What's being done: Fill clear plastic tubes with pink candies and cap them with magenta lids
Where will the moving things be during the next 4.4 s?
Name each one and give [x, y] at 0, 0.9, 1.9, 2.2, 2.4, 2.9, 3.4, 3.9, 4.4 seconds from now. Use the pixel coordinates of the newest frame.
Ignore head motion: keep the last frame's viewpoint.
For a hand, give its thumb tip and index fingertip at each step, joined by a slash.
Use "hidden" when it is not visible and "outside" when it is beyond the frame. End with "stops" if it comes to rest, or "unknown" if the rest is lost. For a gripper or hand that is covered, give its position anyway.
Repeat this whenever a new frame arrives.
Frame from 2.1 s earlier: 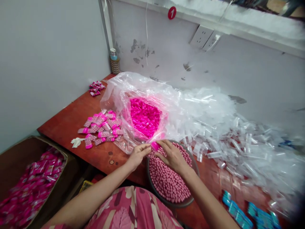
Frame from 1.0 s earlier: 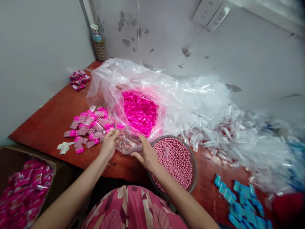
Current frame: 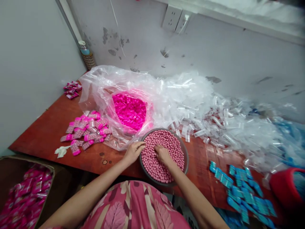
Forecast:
clear plastic tube: [156, 150] [161, 153] [111, 125] [110, 123] [119, 123] [136, 133] [128, 135] [112, 129] [119, 131]
magenta lid: hidden hidden hidden hidden hidden hidden hidden [130, 113] [124, 129]
left hand: [145, 147]/[148, 144] [161, 153]/[164, 153] [112, 127]/[117, 125] [109, 122]/[116, 122] [120, 125]/[123, 122] [138, 134]/[140, 130] [130, 136]/[134, 134] [117, 130]/[120, 128] [122, 132]/[126, 131]
right hand: [158, 150]/[156, 151] [164, 156]/[162, 154] [125, 112]/[124, 114] [128, 110]/[129, 108] [135, 119]/[135, 116] [142, 134]/[138, 131] [149, 132]/[149, 130] [129, 116]/[129, 115] [127, 130]/[124, 127]

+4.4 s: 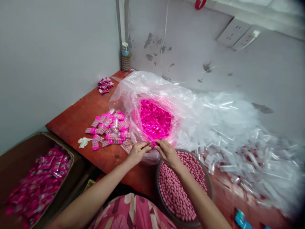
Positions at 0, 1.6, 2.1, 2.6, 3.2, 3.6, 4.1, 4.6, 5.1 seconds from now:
clear plastic tube: [149, 147] [131, 128] hidden hidden hidden hidden hidden hidden hidden
magenta lid: [153, 144] [136, 127] hidden hidden hidden hidden hidden hidden hidden
clear plastic tube: hidden hidden [215, 158] [212, 167] [190, 176] [186, 187] [189, 179] [185, 169] [200, 176]
clear plastic tube: hidden hidden hidden [212, 181] [197, 193] [187, 193] [191, 180] [187, 170] [205, 180]
clear plastic tube: hidden hidden hidden [216, 168] [216, 168] [216, 168] [216, 168] [217, 167] [187, 183]
left hand: [150, 147]/[153, 145] [136, 133]/[133, 130] [159, 148]/[156, 142] [210, 167]/[208, 161] [200, 180]/[195, 174] [193, 175]/[190, 173] [198, 189]/[193, 177] [198, 179]/[189, 161] [212, 187]/[194, 157]
right hand: [156, 147]/[153, 142] [175, 158]/[180, 146] [213, 159]/[216, 161] [216, 175]/[211, 171] [202, 188]/[196, 183] [191, 195]/[192, 195] [197, 190]/[194, 190] [223, 172]/[218, 173] [203, 191]/[200, 172]

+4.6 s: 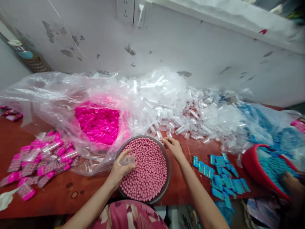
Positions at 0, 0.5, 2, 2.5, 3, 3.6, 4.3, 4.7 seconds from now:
clear plastic tube: [127, 160] [140, 159] [136, 167] [139, 168] [135, 169] [112, 162] [75, 148] [82, 149]
clear plastic tube: [129, 160] [143, 160] hidden hidden hidden hidden hidden hidden
clear plastic tube: [169, 135] [148, 165] hidden hidden hidden hidden hidden hidden
magenta lid: hidden hidden hidden hidden hidden hidden [95, 115] [83, 145]
left hand: [136, 164]/[133, 149] [145, 165]/[139, 142] [140, 167]/[140, 165] [137, 168]/[140, 164] [134, 168]/[137, 164] [109, 163]/[116, 159] [75, 149]/[81, 145] [83, 149]/[87, 144]
right hand: [161, 142]/[160, 144] [140, 173]/[138, 155] [138, 168]/[139, 153] [143, 172]/[138, 164] [138, 174]/[136, 168] [128, 152]/[130, 147] [92, 115]/[96, 113] [86, 147]/[81, 143]

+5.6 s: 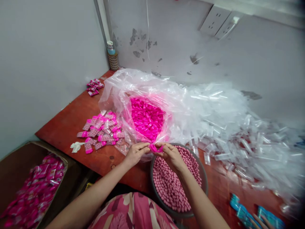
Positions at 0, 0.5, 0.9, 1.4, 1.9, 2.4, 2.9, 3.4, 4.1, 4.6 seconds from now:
clear plastic tube: [150, 149] [142, 152] [110, 126] hidden hidden hidden hidden hidden hidden hidden
clear plastic tube: hidden [174, 162] [178, 162] [182, 171] [182, 178] [185, 175] [172, 165] [138, 138] [137, 134] [158, 154]
magenta lid: [154, 148] [146, 152] [114, 126] hidden hidden hidden hidden hidden hidden hidden
magenta lid: hidden hidden hidden hidden hidden hidden hidden [143, 112] [142, 132] [162, 151]
left hand: [150, 149]/[153, 144] [143, 152]/[146, 148] [116, 132]/[113, 125] [177, 171]/[179, 163] [177, 173]/[180, 171] [181, 172]/[183, 170] [170, 165]/[172, 162] [139, 142]/[142, 141] [140, 137]/[142, 135] [159, 156]/[157, 159]
right hand: [162, 148]/[158, 145] [146, 148]/[143, 148] [173, 160]/[173, 156] [183, 172]/[184, 166] [183, 182]/[182, 171] [183, 180]/[185, 172] [182, 162]/[181, 156] [144, 112]/[142, 110] [144, 134]/[142, 130] [164, 159]/[160, 153]

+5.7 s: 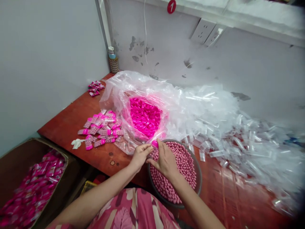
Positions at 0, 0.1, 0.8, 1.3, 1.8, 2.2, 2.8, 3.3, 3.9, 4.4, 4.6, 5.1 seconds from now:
clear plastic tube: [152, 147] [151, 147] [105, 122] hidden hidden hidden hidden hidden hidden hidden hidden hidden
clear plastic tube: hidden hidden [174, 155] [165, 154] [173, 161] [174, 162] [137, 139] [129, 132] [139, 127] [151, 141] [151, 144] [152, 149]
magenta lid: [155, 144] [154, 144] [110, 120] hidden hidden hidden hidden hidden hidden hidden hidden hidden
magenta lid: hidden hidden hidden hidden hidden hidden hidden [150, 111] [149, 124] [155, 139] [155, 143] [155, 147]
left hand: [154, 148]/[155, 148] [153, 147]/[155, 148] [109, 124]/[108, 122] [150, 146]/[153, 142] [173, 162]/[177, 159] [173, 161]/[176, 161] [138, 140]/[141, 139] [130, 132]/[132, 133] [138, 127]/[140, 126] [151, 143]/[153, 142] [151, 146]/[154, 145] [153, 152]/[155, 155]
right hand: [150, 157]/[157, 141] [149, 155]/[156, 141] [172, 154]/[173, 149] [166, 155]/[164, 155] [176, 164]/[176, 159] [179, 165]/[177, 162] [153, 117]/[152, 118] [148, 110]/[152, 111] [148, 123]/[151, 123] [159, 141]/[158, 134] [157, 148]/[154, 141] [159, 153]/[154, 142]

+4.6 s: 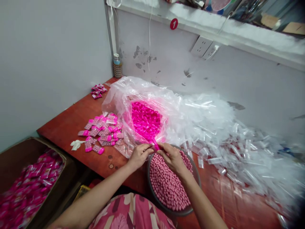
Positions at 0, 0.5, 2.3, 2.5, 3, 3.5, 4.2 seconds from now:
clear plastic tube: [152, 148] [154, 152] [122, 122] hidden hidden hidden hidden
magenta lid: [156, 146] [157, 150] [126, 121] hidden hidden hidden hidden
clear plastic tube: hidden hidden [205, 156] [204, 157] [185, 165] [167, 152] [161, 149]
clear plastic tube: hidden hidden hidden [206, 159] [188, 170] [178, 183] [175, 192]
left hand: [153, 149]/[155, 148] [155, 155]/[156, 158] [126, 127]/[123, 124] [150, 138]/[147, 134] [185, 161]/[186, 160] [170, 152]/[170, 155] [161, 150]/[163, 150]
right hand: [159, 151]/[156, 144] [160, 156]/[156, 145] [203, 158]/[205, 160] [202, 157]/[204, 159] [188, 172]/[184, 172] [183, 192]/[181, 197] [176, 196]/[174, 197]

